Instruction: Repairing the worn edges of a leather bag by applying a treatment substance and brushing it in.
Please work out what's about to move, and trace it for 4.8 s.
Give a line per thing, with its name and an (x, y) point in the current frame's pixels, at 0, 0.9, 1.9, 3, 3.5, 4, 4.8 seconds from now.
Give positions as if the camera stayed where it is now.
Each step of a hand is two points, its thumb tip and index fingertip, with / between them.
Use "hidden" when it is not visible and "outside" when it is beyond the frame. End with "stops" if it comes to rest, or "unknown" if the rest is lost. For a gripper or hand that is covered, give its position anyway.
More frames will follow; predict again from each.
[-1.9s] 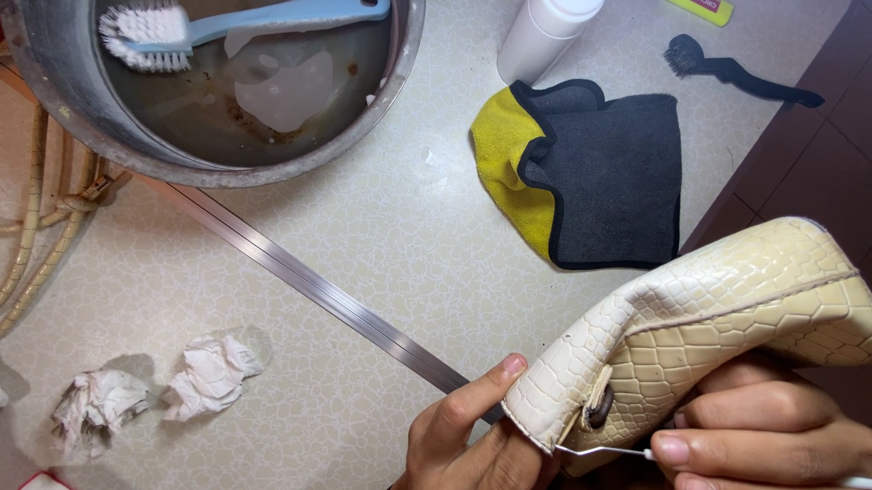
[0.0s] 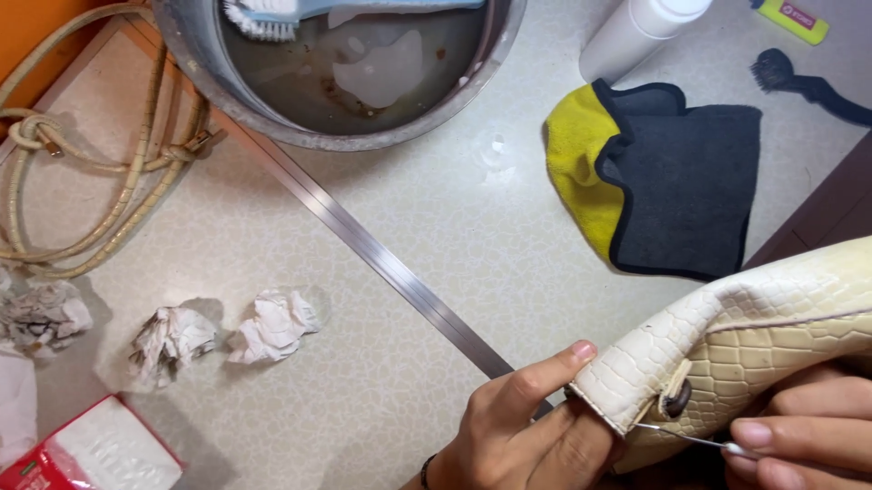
cream crocodile-pattern leather bag: (729, 340) (767, 340) (766, 337) stops
thin metal hook pick: (790, 461) (812, 489) (809, 489) (813, 486) (810, 486) (813, 487) outside
left hand: (624, 412)/(630, 387) (640, 403)/(631, 395) (634, 394)/(634, 390) (621, 403)/(633, 383) stops
right hand: (734, 468)/(770, 458) (745, 489)/(734, 476) outside/(728, 479) (737, 479)/(734, 474) outside/(722, 474) (744, 479)/(726, 475) outside/(727, 473)

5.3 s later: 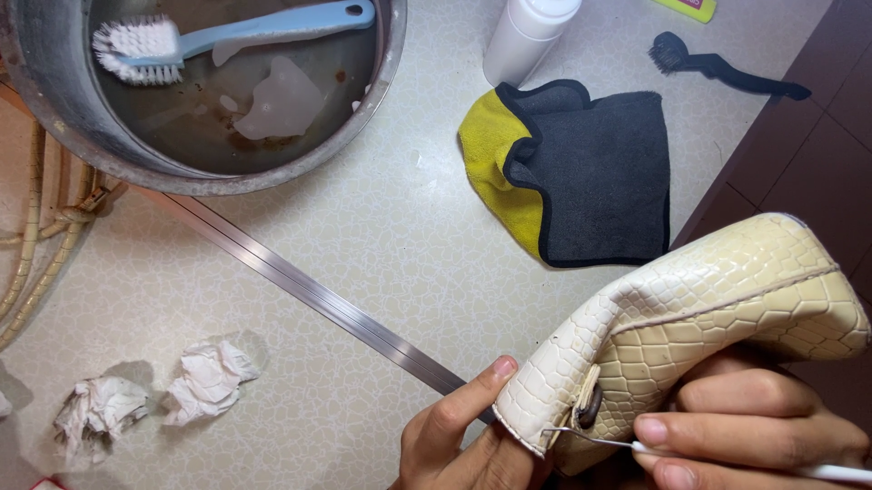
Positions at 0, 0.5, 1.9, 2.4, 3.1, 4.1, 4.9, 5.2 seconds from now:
right hand: outside/(661, 461) (707, 485)/(666, 461) (695, 471)/(664, 457) (688, 468)/(657, 464) (702, 479)/(661, 452) (709, 480)/(666, 453) (707, 476)/(663, 454) (682, 475)/(659, 458)

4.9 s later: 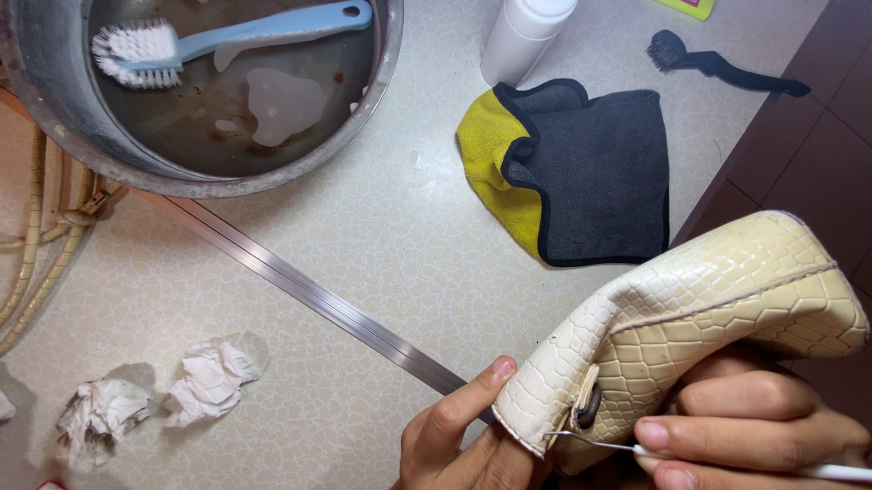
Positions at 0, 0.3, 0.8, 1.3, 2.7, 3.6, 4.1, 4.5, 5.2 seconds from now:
left hand: (546, 411)/(556, 388) (544, 414)/(555, 393) (544, 413)/(554, 393) (542, 414)/(556, 394) (538, 418)/(543, 403) (537, 416)/(539, 409) (537, 415)/(542, 409) stops
right hand: (706, 475)/(662, 453) (682, 474)/(658, 457) (683, 482)/(657, 456) (673, 480)/(657, 459) (705, 467)/(668, 449) (708, 447)/(663, 436) (717, 459)/(667, 448) (671, 441)/(658, 449) (695, 478)/(653, 454)

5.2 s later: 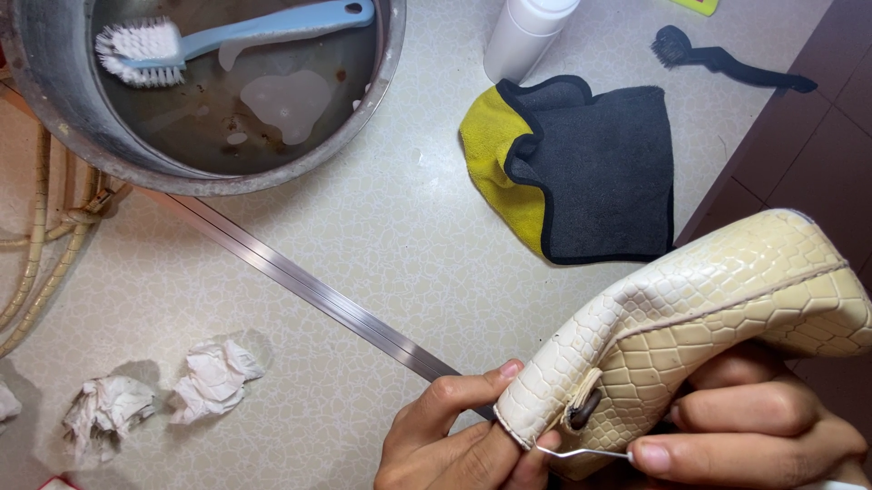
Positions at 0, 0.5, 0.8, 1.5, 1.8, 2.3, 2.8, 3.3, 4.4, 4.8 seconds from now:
left hand: (539, 424)/(546, 411) (533, 425)/(545, 419) (533, 427)/(549, 422) (538, 425)/(546, 430) (535, 427)/(549, 426) (533, 426)/(550, 419) (535, 428)/(553, 419) (541, 428)/(552, 428) stops
right hand: (694, 481)/(651, 456) (692, 473)/(648, 461) (684, 471)/(651, 461) (694, 465)/(659, 460) (710, 465)/(660, 463) (709, 462)/(657, 462) (693, 462)/(656, 461) (687, 473)/(657, 461) (690, 467)/(660, 459) (688, 474)/(659, 460)

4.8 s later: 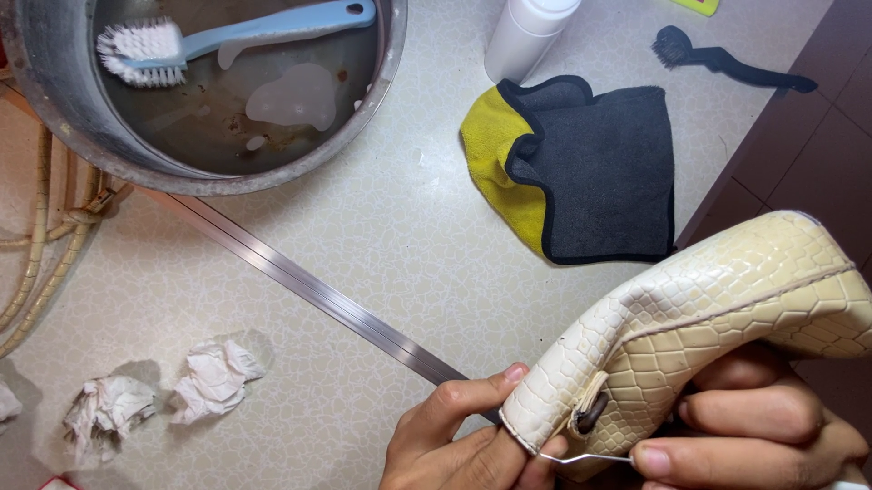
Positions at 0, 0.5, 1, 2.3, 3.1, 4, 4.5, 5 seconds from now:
cream crocodile-pattern leather bag: (674, 327) (672, 324) (473, 424) outside (455, 456) (475, 434) (546, 441) (500, 462)
thin metal hook pick: (719, 471) (731, 460) hidden (451, 225) stops
small black brush: (732, 65) (732, 65) (732, 65) (721, 131) (634, 311) (605, 336) (663, 341) (604, 348)
left hand: (544, 427)/(551, 427) (538, 419)/(544, 410) (293, 417)/(306, 400) (506, 460)/(519, 453) (479, 428)/(486, 409) (495, 446)/(510, 442) (584, 441)/(584, 449) (529, 446)/(534, 427)
right hand: (686, 474)/(657, 460) (671, 458)/(673, 457) unknown

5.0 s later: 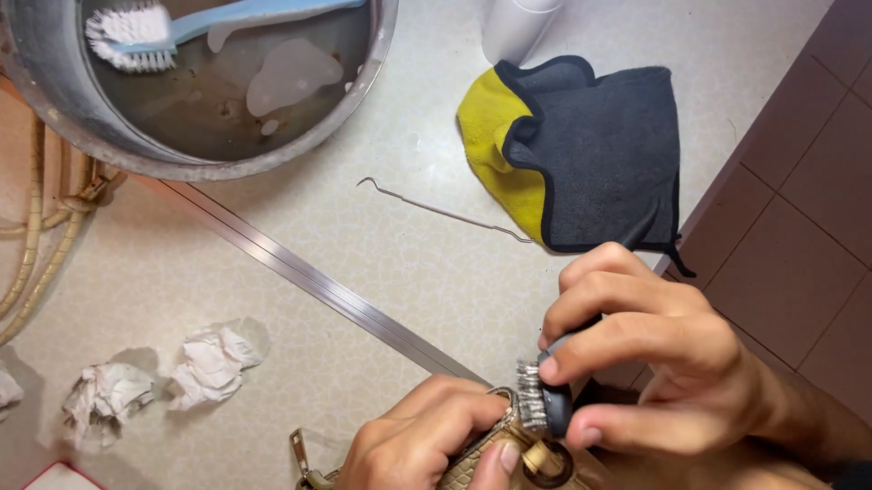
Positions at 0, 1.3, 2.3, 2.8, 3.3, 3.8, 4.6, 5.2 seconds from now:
cream crocodile-pattern leather bag: (484, 456) (500, 462) (491, 462) (503, 466) (532, 472) (531, 477) (514, 475) (522, 471)
small black brush: (593, 340) (653, 297) (676, 314) (687, 317) (684, 311) (708, 334) (710, 326) (707, 319)
left hand: (513, 440)/(520, 420) (525, 449)/(535, 437) (526, 446)/(546, 437) (533, 453)/(527, 448) (531, 428)/outside (558, 447)/outside (558, 473)/(545, 471) (563, 474)/(551, 469)
right hand: (577, 435)/(551, 379) (577, 458)/(562, 400) (572, 457)/(567, 420) (621, 478)/(591, 419) (690, 459)/(610, 383) (644, 479)/(594, 457) (607, 473)/(585, 444) (610, 485)/(588, 444)

